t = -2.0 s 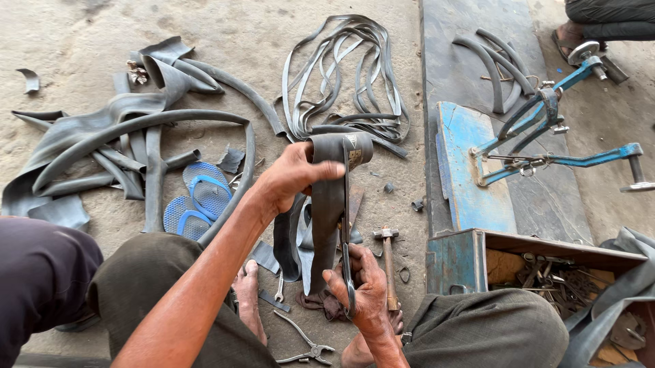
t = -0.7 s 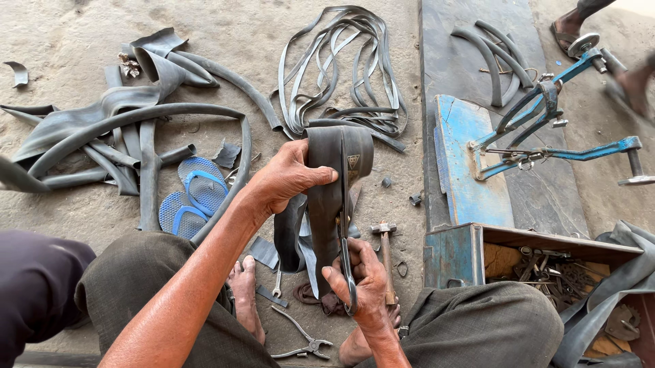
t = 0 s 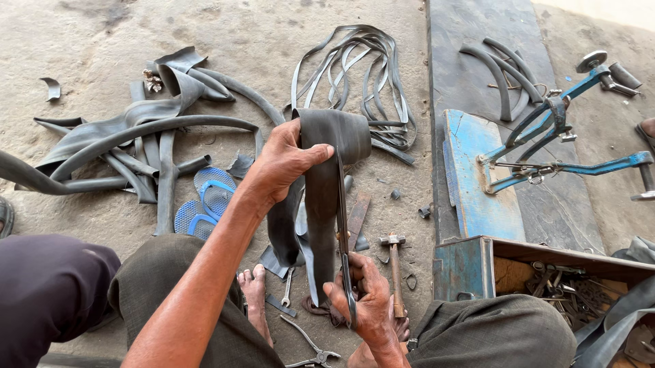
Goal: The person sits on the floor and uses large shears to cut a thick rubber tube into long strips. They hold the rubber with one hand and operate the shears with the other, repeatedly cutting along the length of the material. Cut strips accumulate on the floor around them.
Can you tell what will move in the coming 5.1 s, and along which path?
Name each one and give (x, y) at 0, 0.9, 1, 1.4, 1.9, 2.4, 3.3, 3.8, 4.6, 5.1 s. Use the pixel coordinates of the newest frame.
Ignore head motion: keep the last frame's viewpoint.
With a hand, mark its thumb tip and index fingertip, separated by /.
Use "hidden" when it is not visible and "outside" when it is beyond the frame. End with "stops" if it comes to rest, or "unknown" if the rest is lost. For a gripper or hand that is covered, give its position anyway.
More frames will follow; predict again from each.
large metal shears: (344, 243) (355, 236) (356, 235) (354, 236) (351, 238) (341, 245) (355, 234) (346, 240) (350, 233) (352, 234)
wide gray rubber tube: (325, 158) (343, 176) (343, 175) (340, 176) (335, 184) (322, 159) (342, 175) (329, 179) (337, 177) (339, 177)
left hand: (333, 151)/(336, 136) (350, 183)/(352, 162) (351, 184)/(352, 162) (348, 184)/(351, 163) (345, 174)/(343, 160) (327, 154)/(330, 136) (349, 184)/(352, 161) (329, 152)/(327, 155) (342, 184)/(345, 165) (344, 185)/(348, 163)
right hand: (327, 286)/(342, 258) (336, 284)/(352, 247) (336, 282)/(351, 246) (335, 280)/(351, 250) (331, 280)/(348, 252) (324, 288)/(339, 258) (335, 279)/(351, 250) (328, 282)/(345, 254) stops

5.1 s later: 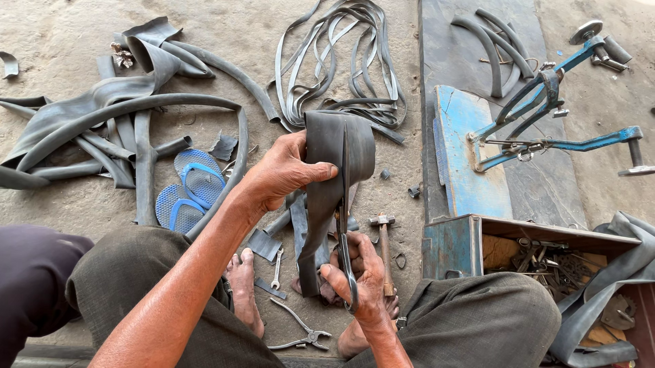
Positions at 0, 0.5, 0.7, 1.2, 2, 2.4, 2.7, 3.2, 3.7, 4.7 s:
large metal shears: (344, 220) (341, 221) (338, 223) (331, 227) (349, 219) (346, 220) (340, 226) (339, 225) (353, 217) (342, 224)
wide gray rubber tube: (330, 162) (324, 161) (320, 172) (312, 136) (336, 158) (330, 158) (320, 159) (325, 140) (341, 160) (326, 145)
left hand: (335, 170)/(339, 147) (332, 171)/(334, 146) (328, 158)/(327, 148) (311, 135)/(310, 114) (338, 168)/(341, 145) (336, 168)/(337, 144) (323, 133)/(322, 132) (329, 148)/(328, 122) (347, 175)/(350, 149) (324, 124)/(328, 109)

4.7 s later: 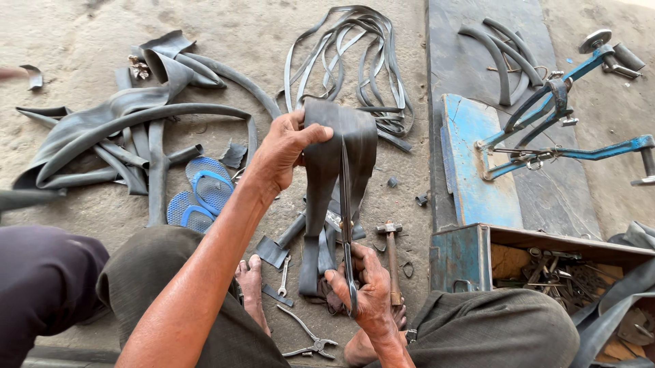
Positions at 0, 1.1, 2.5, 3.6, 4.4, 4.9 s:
large metal shears: (347, 231) (363, 224) (346, 233) (346, 237) (357, 224) (357, 227)
wide gray rubber tube: (332, 153) (356, 167) (327, 177) (325, 146) (342, 168) (341, 168)
left hand: (329, 132)/(333, 118) (358, 180)/(357, 141) (319, 137)/(295, 116) (326, 148)/(330, 130) (348, 181)/(348, 158) (347, 180)/(351, 155)
right hand: (329, 275)/(346, 247) (343, 269)/(358, 241) (328, 277)/(343, 250) (330, 285)/(343, 253) (339, 276)/(353, 240) (337, 272)/(353, 242)

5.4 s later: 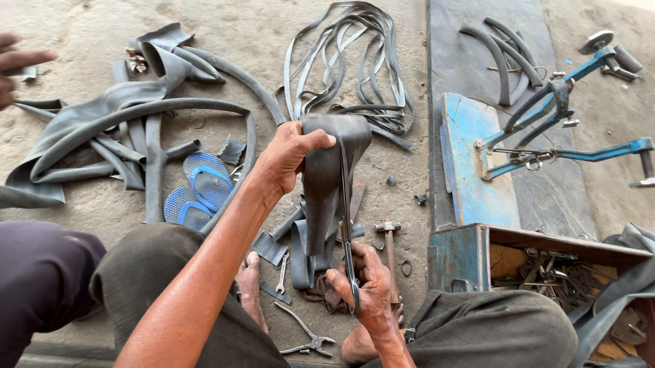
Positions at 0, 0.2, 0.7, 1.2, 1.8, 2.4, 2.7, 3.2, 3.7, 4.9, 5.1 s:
large metal shears: (346, 231) (347, 230) (354, 221) (355, 224) (349, 230) (341, 234) (340, 234) (352, 225) (352, 226) (346, 230) (354, 226)
wide gray rubber tube: (327, 164) (328, 152) (343, 164) (342, 166) (331, 166) (321, 161) (317, 158) (339, 177) (339, 175) (333, 154) (343, 165)
left hand: (331, 141)/(335, 135) (332, 143)/(333, 126) (349, 179)/(353, 157) (350, 179)/(354, 154) (339, 140)/(340, 144) (324, 146)/(326, 135) (323, 152)/(320, 131) (343, 190)/(345, 166) (344, 189)/(349, 164) (334, 161)/(337, 135) (345, 179)/(349, 151)

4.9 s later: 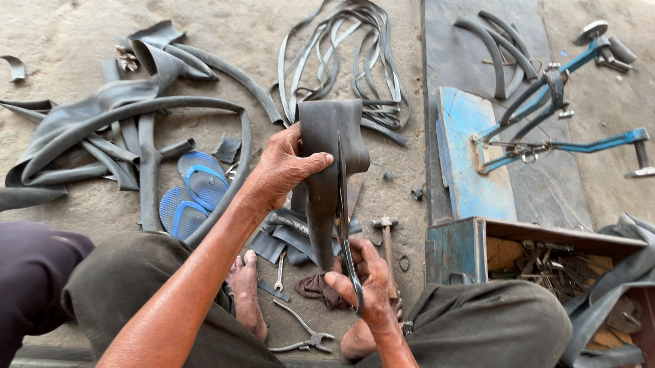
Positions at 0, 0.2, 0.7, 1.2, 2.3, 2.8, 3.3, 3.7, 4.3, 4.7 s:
large metal shears: (344, 227) (352, 223) (354, 221) (352, 224) (354, 219) (353, 219) (354, 220) (352, 222) (345, 227) (353, 219)
wide gray rubber tube: (329, 151) (339, 162) (343, 166) (339, 166) (342, 165) (341, 168) (340, 168) (335, 178) (328, 158) (337, 165)
left hand: (329, 158)/(332, 132) (341, 176)/(345, 147) (345, 179)/(348, 153) (343, 180)/(346, 152) (346, 176)/(349, 156) (347, 176)/(350, 157) (344, 175)/(349, 156) (343, 170)/(342, 157) (332, 146)/(332, 127) (344, 170)/(347, 144)
right hand: (330, 278)/(341, 243) (335, 275)/(347, 238) (337, 271)/(352, 235) (334, 266)/(349, 239) (337, 269)/(350, 233) (336, 265)/(351, 232) (338, 262)/(351, 235) (337, 263)/(350, 237) (330, 271)/(345, 243) (338, 269)/(351, 237)

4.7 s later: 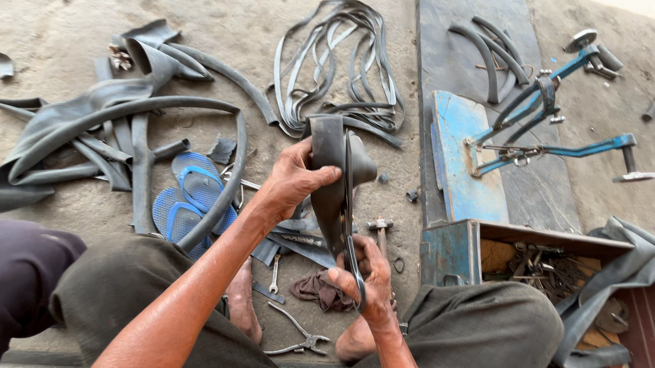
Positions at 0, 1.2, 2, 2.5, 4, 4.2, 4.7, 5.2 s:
large metal shears: (347, 223) (354, 221) (347, 223) (352, 219) (435, 205) (445, 205) (394, 203) (356, 187)
wide gray rubber tube: (332, 169) (340, 172) (331, 171) (335, 175) (300, 100) (298, 101) (266, 62) (282, 72)
left hand: (338, 174)/(341, 148) (347, 182)/(349, 153) (337, 158)/(340, 145) (344, 171)/(347, 156) (266, 20)/(266, 19) (142, 59)/(142, 62) outside outside
right hand: (332, 273)/(345, 240) (336, 264)/(349, 237) (330, 268)/(343, 238) (334, 264)/(347, 234) (409, 233)/(418, 222) (418, 232)/(425, 222) (375, 234)/(382, 227) (331, 228)/(352, 193)

